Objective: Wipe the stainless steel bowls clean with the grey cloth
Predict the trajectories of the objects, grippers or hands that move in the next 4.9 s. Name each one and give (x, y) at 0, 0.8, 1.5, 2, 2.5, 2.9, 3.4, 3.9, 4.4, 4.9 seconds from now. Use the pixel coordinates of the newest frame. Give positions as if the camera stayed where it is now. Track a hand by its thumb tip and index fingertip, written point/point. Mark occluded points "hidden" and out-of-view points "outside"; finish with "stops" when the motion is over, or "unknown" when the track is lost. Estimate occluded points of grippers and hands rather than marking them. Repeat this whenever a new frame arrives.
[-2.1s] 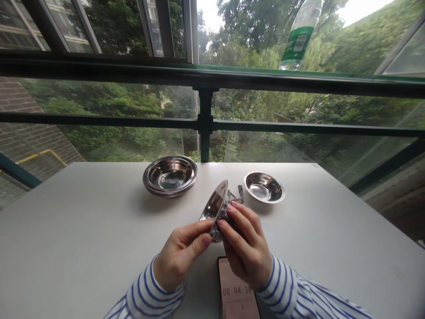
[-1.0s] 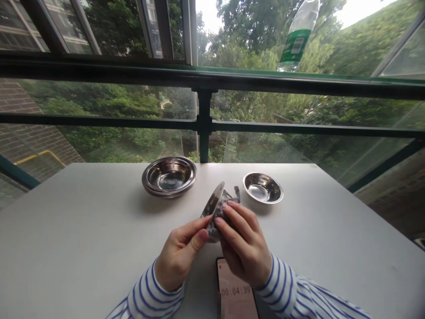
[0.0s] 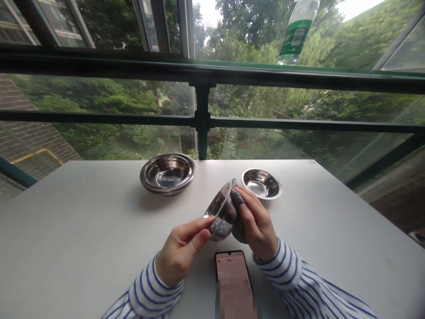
stainless steel bowl: (221, 212) (212, 201) (210, 200) (217, 209) (215, 208) (216, 208) (219, 213) (217, 207) (218, 216) (218, 212)
grey cloth: (238, 212) (216, 206) (220, 202) (230, 207) (223, 205) (223, 204) (229, 205) (219, 207) (234, 213) (234, 212)
left hand: (212, 231)/(219, 219) (201, 220)/(204, 208) (209, 224)/(214, 211) (212, 231)/(217, 218) (209, 230)/(217, 212) (211, 232)/(218, 215) (209, 234)/(218, 217) (203, 228)/(210, 210) (203, 231)/(212, 216) (202, 230)/(212, 215)
right hand: (242, 210)/(234, 190) (215, 236)/(201, 227) (227, 225)/(215, 207) (233, 217)/(225, 198) (226, 228)/(216, 209) (228, 224)/(218, 207) (233, 217)/(224, 200) (220, 239)/(208, 223) (239, 213)/(230, 195) (237, 216)/(229, 196)

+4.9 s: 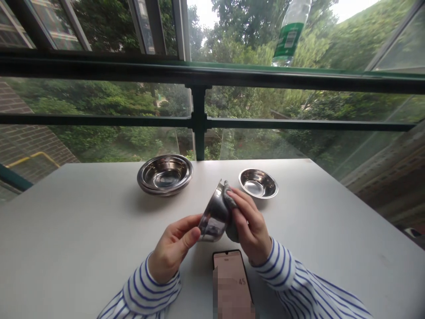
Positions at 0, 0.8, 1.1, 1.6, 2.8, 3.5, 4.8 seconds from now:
stainless steel bowl: (215, 213) (215, 209) (216, 215) (211, 213) (201, 206) (201, 208) (205, 214)
grey cloth: (231, 212) (219, 208) (237, 214) (239, 215) (244, 220) (228, 207) (212, 216)
left hand: (200, 230)/(209, 215) (202, 234)/(209, 216) (197, 231)/(207, 215) (190, 220)/(194, 210) (176, 202)/(179, 195) (177, 202)/(182, 191) (183, 205)/(187, 200)
right hand: (235, 215)/(226, 196) (222, 231)/(211, 216) (239, 205)/(230, 190) (239, 202)/(229, 188) (247, 199)/(240, 181) (229, 220)/(218, 201) (217, 235)/(207, 216)

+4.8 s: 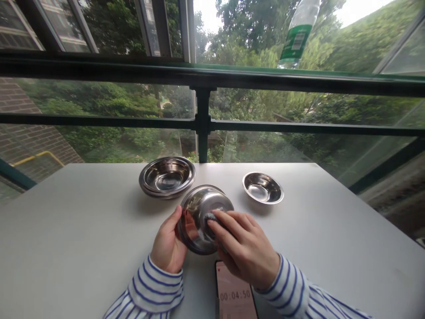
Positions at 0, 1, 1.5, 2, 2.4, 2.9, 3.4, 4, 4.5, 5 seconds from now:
stainless steel bowl: (207, 219) (212, 227) (209, 225) (211, 221) (211, 222) (210, 223) (203, 216) (199, 212) (203, 216) (204, 222)
grey cloth: (214, 221) (226, 208) (220, 211) (216, 229) (213, 219) (210, 225) (207, 225) (219, 218) (211, 216) (217, 215)
left hand: (184, 208)/(189, 204) (192, 212)/(200, 211) (190, 209)/(199, 208) (193, 210)/(201, 211) (194, 211)/(200, 212) (189, 209)/(196, 207) (177, 207)/(185, 199) (171, 207)/(177, 198) (179, 209)/(185, 205) (184, 210)/(190, 208)
right hand: (219, 242)/(209, 221) (225, 227)/(215, 212) (223, 230)/(211, 216) (216, 246)/(203, 235) (218, 237)/(206, 225) (212, 246)/(199, 237) (212, 246)/(199, 238) (224, 238)/(211, 229) (221, 232)/(211, 216) (221, 229)/(211, 213)

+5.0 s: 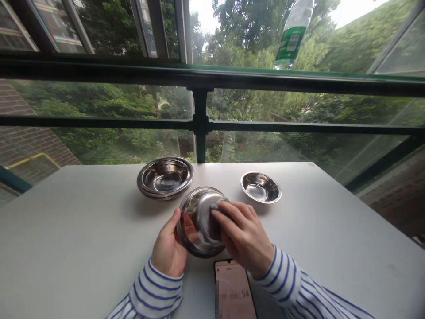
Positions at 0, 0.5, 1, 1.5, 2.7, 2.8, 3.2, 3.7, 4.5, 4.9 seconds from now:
stainless steel bowl: (204, 222) (206, 221) (208, 222) (213, 226) (205, 218) (209, 222) (203, 216) (199, 214) (205, 218) (207, 218)
grey cloth: (216, 214) (219, 210) (223, 204) (208, 216) (230, 200) (229, 198) (229, 203) (211, 222) (207, 220) (203, 221)
left hand: (183, 210)/(189, 208) (185, 211)/(191, 207) (189, 211)/(195, 208) (196, 214)/(203, 211) (179, 210)/(182, 205) (182, 211)/(185, 206) (173, 208)/(178, 200) (172, 209)/(178, 202) (182, 209)/(188, 203) (185, 208)/(194, 200)
right hand: (220, 229)/(211, 213) (223, 227)/(213, 210) (223, 224)/(212, 207) (218, 233)/(204, 218) (238, 214)/(225, 200) (238, 213)/(225, 200) (234, 222)/(221, 209) (220, 241)/(206, 232) (216, 235)/(201, 223) (209, 236)/(194, 224)

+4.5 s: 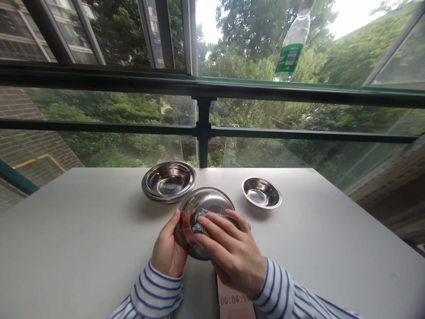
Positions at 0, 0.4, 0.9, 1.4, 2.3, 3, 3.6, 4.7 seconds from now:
grey cloth: (208, 224) (205, 224) (222, 221) (224, 221) (220, 217) (220, 216) (215, 221) (213, 220)
left hand: (183, 213)/(190, 206) (186, 211)/(196, 203) (188, 212)/(198, 205) (183, 211)/(193, 204) (175, 211)/(181, 199) (180, 211)/(189, 205) (184, 211)/(193, 206) (184, 211)/(194, 206)
right hand: (216, 239)/(202, 227) (210, 240)/(195, 227) (200, 255)/(190, 248) (198, 252)/(185, 243) (228, 239)/(215, 228) (224, 238)/(211, 226) (223, 237)/(209, 224) (221, 242)/(207, 224)

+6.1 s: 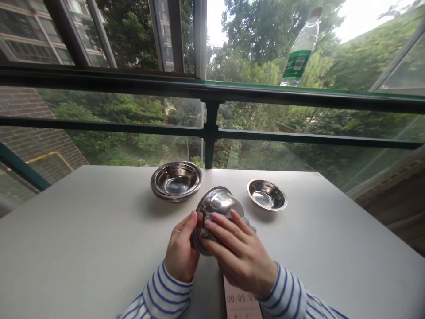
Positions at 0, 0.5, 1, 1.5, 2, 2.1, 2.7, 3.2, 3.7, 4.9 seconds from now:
grey cloth: (218, 225) (253, 215) (241, 218) (258, 215) (244, 223) (243, 217) (228, 217) (233, 213) (233, 229) (216, 227)
left hand: (198, 213)/(204, 214) (194, 211)/(198, 210) (193, 209)/(201, 207) (189, 211)/(195, 209) (189, 211)/(194, 208) (188, 211)/(195, 208) (192, 211)/(201, 207) (196, 214)/(203, 210) (195, 211)/(203, 209) (202, 213)/(210, 213)
right hand: (219, 252)/(203, 242) (257, 216)/(249, 193) (239, 224)/(244, 195) (249, 220)/(255, 202) (245, 227)/(239, 210) (243, 228)/(236, 210) (232, 233)/(222, 214) (234, 236)/(223, 213) (244, 231)/(233, 208) (214, 256)/(202, 231)

